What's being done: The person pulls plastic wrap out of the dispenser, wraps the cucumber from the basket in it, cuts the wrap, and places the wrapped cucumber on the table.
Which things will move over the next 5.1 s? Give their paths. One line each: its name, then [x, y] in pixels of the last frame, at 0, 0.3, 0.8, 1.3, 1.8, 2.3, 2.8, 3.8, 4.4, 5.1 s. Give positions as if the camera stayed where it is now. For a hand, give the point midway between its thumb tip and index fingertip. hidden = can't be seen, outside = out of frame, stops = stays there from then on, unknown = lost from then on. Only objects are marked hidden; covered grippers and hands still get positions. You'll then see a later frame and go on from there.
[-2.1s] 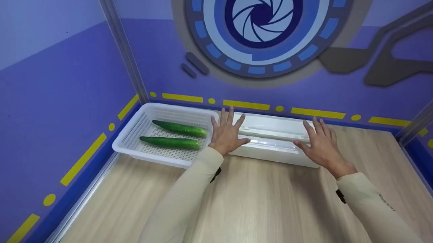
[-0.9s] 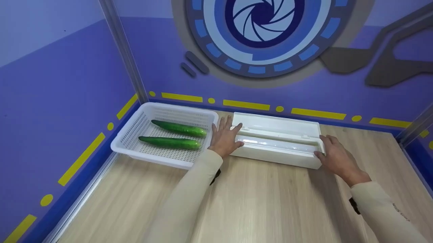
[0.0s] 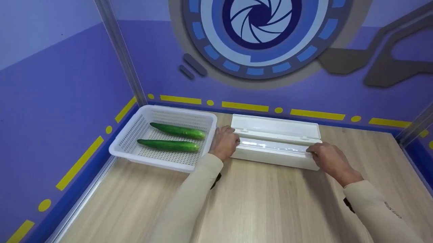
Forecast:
clear plastic wrap sheet: [273, 146] [273, 146] [275, 145] [276, 144] [277, 144] [278, 144] [279, 142] [279, 142] [281, 140] [282, 137]
left hand: [241, 145] [240, 144] [242, 142] [246, 145] [248, 144] [247, 135] [249, 136] [247, 138] [246, 134] [247, 129]
right hand: [312, 155] [312, 153] [314, 146] [316, 143] [316, 142] [317, 144] [316, 146] [322, 146] [325, 143] [332, 140]

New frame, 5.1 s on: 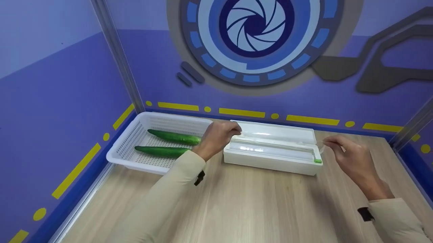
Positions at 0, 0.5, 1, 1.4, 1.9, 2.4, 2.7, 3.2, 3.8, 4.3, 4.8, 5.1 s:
clear plastic wrap sheet: [279, 142] [281, 140] [281, 142] [278, 164] [277, 179] [274, 183] [274, 186] [274, 185] [274, 187] [272, 188] [272, 191] [272, 192]
left hand: [244, 134] [243, 131] [244, 136] [240, 165] [238, 190] [236, 202] [237, 204] [237, 205] [236, 211] [239, 207] [237, 211] [236, 212]
right hand: [328, 144] [333, 142] [333, 152] [328, 181] [322, 203] [316, 215] [313, 218] [322, 221] [319, 224] [308, 220] [307, 219] [306, 216]

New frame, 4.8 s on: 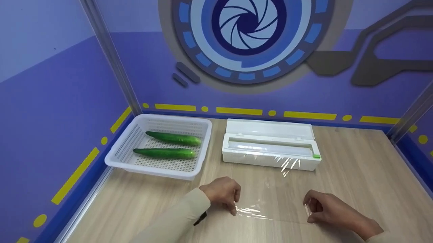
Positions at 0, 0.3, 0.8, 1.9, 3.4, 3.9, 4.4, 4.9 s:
left hand: [237, 210] [237, 210] [237, 210] [237, 210] [198, 149] [179, 150] [175, 156] [174, 157]

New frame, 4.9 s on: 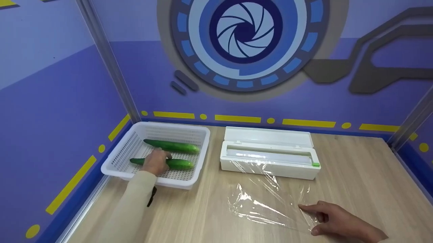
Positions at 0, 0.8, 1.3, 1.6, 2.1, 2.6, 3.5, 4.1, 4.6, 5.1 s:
green cucumber: [163, 163] [168, 163] [167, 155] [163, 151] [181, 149] [213, 157] [250, 183] [266, 196] [272, 201] [273, 203]
left hand: [171, 165] [174, 164] [174, 155] [175, 151] [195, 149] [225, 160] [261, 186] [274, 199] [279, 204] [281, 206]

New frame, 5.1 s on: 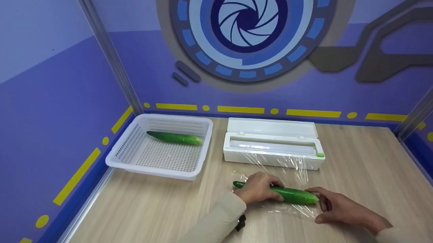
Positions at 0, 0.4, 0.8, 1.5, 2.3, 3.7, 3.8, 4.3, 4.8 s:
right hand: [311, 205] [312, 203] [315, 203] [319, 217] [315, 217] [323, 197] [319, 195] stops

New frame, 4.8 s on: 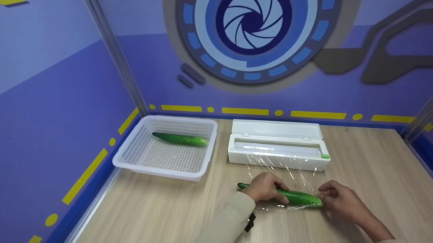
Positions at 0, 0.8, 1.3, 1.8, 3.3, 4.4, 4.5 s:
left hand: [289, 198] [290, 198] [291, 198] [293, 195] [248, 203] [244, 192] [245, 188]
right hand: [321, 197] [318, 203] [312, 206] stops

